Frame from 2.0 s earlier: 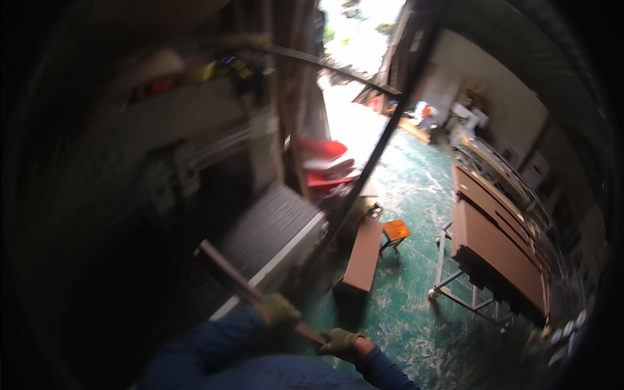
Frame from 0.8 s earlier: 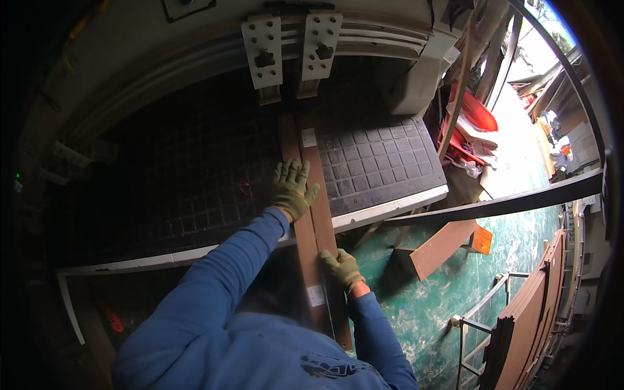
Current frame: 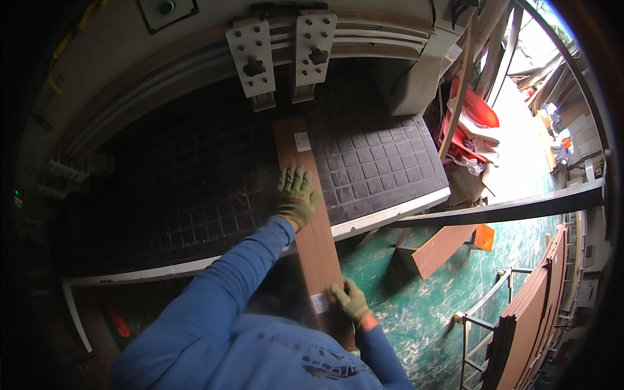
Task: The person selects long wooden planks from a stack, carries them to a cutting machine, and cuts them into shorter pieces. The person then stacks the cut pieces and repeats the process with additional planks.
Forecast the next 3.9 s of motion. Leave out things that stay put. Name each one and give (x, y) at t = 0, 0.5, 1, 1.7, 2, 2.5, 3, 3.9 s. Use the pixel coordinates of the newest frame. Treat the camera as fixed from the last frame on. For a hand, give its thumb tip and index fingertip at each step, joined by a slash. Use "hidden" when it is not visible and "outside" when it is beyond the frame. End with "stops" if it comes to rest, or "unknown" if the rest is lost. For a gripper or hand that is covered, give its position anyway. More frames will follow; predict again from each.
narrow brown wooden plank with label: (305, 234) (299, 206) (296, 190) (294, 189) (294, 191) (306, 196) (310, 212) (302, 183)
narrow brown wooden plank with label: (323, 231) (316, 204) (314, 187) (311, 186) (311, 189) (323, 193) (326, 207) (317, 182)
left hand: (316, 194)/(307, 171) (308, 164)/(299, 146) (303, 145)/(296, 128) (301, 139)/(296, 123) (300, 140)/(298, 127) (307, 146)/(308, 132) (318, 149)/(318, 133) (316, 152)/(313, 134)
right hand: (331, 288)/(335, 282) (337, 283)/(342, 284) (333, 265)/(337, 266) (331, 260)/(334, 262) (332, 260)/(335, 262) (324, 183)/(336, 157) (179, 49)/(176, 12) (325, 269)/(346, 250)

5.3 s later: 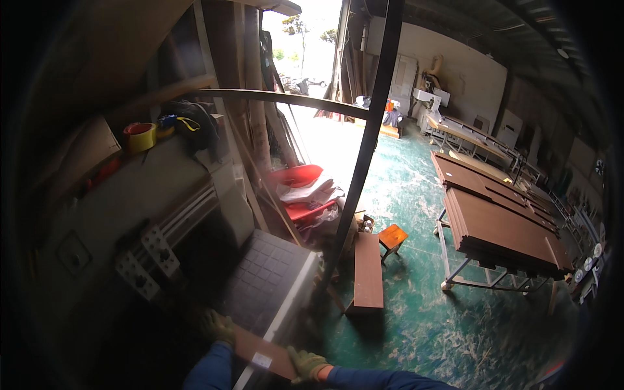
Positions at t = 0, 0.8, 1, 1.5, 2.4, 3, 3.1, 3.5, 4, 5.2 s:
narrow brown wooden plank with label: (226, 340) (227, 341) (227, 341) (227, 341) (227, 341) (227, 341) (227, 342) (227, 341) (231, 338) (301, 377)
narrow brown wooden plank with label: (235, 331) (236, 332) (236, 332) (235, 332) (236, 332) (236, 332) (236, 333) (236, 332) (239, 330) (307, 360)
right hand: (292, 382)/(290, 346) (294, 380)/(290, 346) (295, 380)/(291, 346) (293, 381)/(291, 345) (295, 381)/(291, 347) (295, 381)/(291, 347) (295, 381)/(291, 347) (295, 380)/(291, 346) (297, 381)/(294, 345) outside/(376, 367)

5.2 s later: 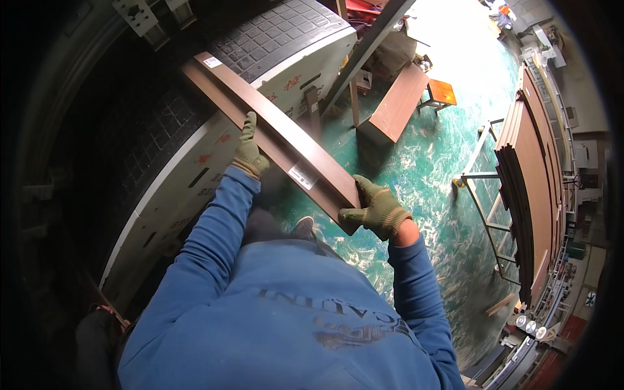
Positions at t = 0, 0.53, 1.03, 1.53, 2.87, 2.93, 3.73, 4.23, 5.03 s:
narrow brown wooden plank with label: (263, 144) (270, 145) (285, 127) (286, 116) (285, 123) (285, 123) (275, 131) (279, 126) (362, 127)
narrow brown wooden plank with label: (281, 125) (281, 134) (300, 110) (344, 103) (300, 112) (300, 112) (362, 109) (318, 121) (367, 122)
left hand: (252, 115)/(268, 114) (288, 138)/(297, 136) (296, 131)/(318, 134) (307, 125)/(317, 129) (316, 146)/(319, 146) (315, 146)/(319, 147) (272, 109)/(289, 114) (298, 161)/(300, 134) (378, 163)/(388, 147)
right hand: (342, 217)/(352, 182) (352, 237)/(358, 202) (360, 245)/(361, 214) (367, 238)/(376, 217) (351, 243)/(364, 215) (350, 242)/(363, 214) (377, 224)/(390, 210) (359, 227)/(371, 207) (369, 240)/(387, 211)

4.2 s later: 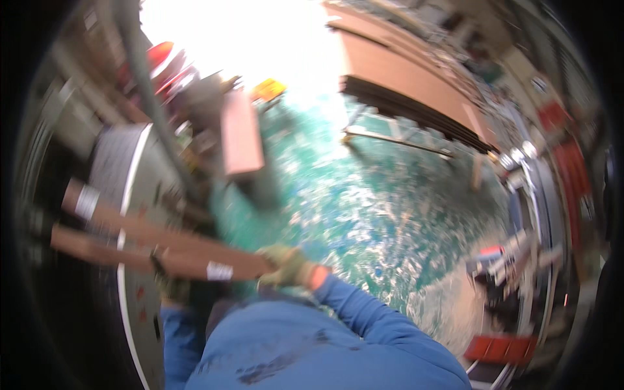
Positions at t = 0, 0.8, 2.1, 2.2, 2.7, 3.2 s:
narrow brown wooden plank with label: (151, 261) (171, 231) (408, 207) (423, 220) (464, 255) (489, 294)
narrow brown wooden plank with label: (164, 239) (175, 220) (448, 338) (448, 344) (429, 368) (444, 389)
left hand: (186, 270)/(166, 254) (207, 239)/(209, 216) (408, 182)/(410, 182) (424, 193)/(428, 194) (468, 240)/(473, 243) (489, 301)/(487, 303)
right hand: (261, 279)/(257, 255) (273, 282)/(265, 250) (395, 353)/(405, 354) (395, 359)/(403, 360) (384, 373)/(392, 380) (415, 389)/outside

